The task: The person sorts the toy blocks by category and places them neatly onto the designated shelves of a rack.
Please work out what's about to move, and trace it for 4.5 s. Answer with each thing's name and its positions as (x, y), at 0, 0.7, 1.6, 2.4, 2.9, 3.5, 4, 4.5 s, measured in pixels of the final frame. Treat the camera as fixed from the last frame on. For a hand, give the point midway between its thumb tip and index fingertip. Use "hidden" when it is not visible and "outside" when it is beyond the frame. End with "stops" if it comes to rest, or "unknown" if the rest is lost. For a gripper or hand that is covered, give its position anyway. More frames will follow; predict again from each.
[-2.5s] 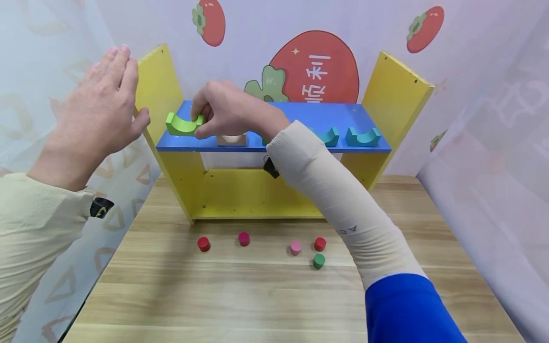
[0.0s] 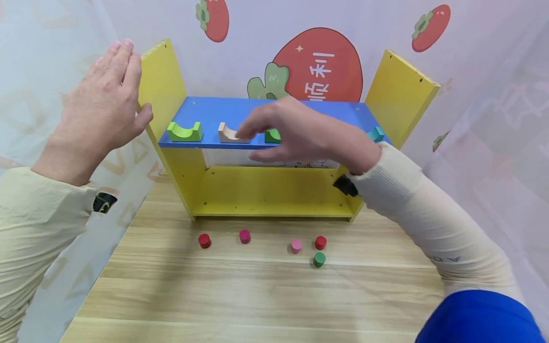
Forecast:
red cylinder block: (320, 243) (320, 243) (320, 243) (321, 243) (325, 234) (335, 209) stops
right hand: (244, 151) (323, 208) (322, 246) (320, 247) (326, 237) (335, 212) stops

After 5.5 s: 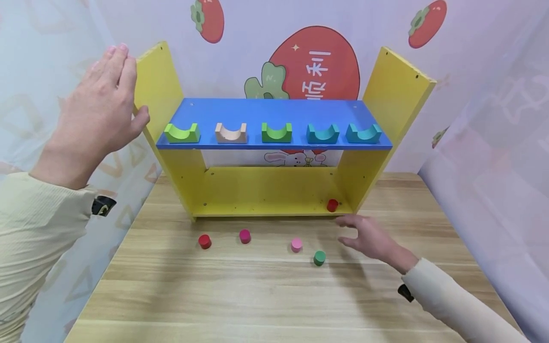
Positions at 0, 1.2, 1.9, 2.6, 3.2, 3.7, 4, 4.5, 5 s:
green cylinder block: (319, 257) (319, 258) (321, 236) (318, 208) (313, 203) stops
right hand: (337, 232) (318, 261) (320, 241) (318, 211) (312, 207) (310, 208) (310, 208) (315, 207) (305, 231)

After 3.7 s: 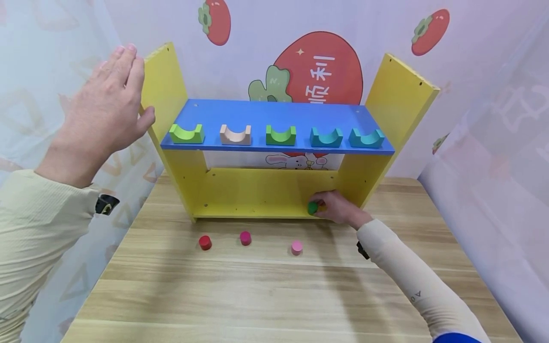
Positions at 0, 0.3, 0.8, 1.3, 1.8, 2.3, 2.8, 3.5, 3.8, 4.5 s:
light pink cylinder block: (297, 248) (297, 248) (297, 248) (297, 248) (297, 248) (297, 247) (295, 237) (291, 206) stops
right hand: (311, 211) (312, 211) (317, 210) (306, 233) (298, 248) (294, 250) (292, 241) (290, 211) (289, 209) (286, 212)

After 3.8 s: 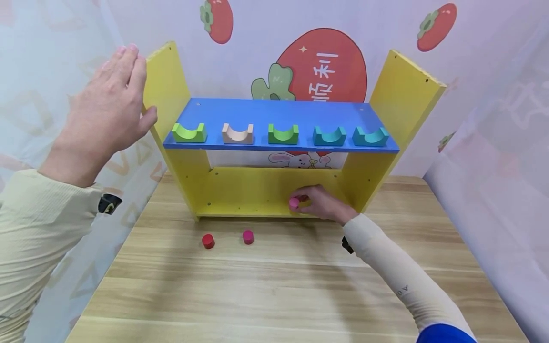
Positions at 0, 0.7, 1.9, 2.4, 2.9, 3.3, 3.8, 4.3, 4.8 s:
magenta cylinder block: (248, 236) (248, 236) (248, 236) (248, 236) (248, 236) (248, 236) (249, 230) (261, 207) (268, 204)
right hand: (292, 208) (289, 212) (282, 202) (256, 220) (247, 237) (246, 239) (247, 234) (259, 213) (267, 209)

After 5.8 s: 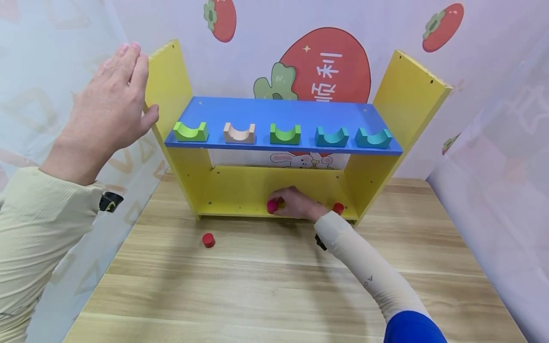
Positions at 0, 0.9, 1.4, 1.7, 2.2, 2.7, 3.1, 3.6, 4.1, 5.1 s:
red cylinder block: (208, 239) (208, 239) (208, 239) (208, 239) (208, 240) (209, 239) (219, 226) (234, 207) (243, 202) (245, 205)
right hand: (270, 210) (249, 204) (219, 227) (211, 236) (206, 244) (206, 242) (216, 230) (231, 210) (240, 207) (242, 211)

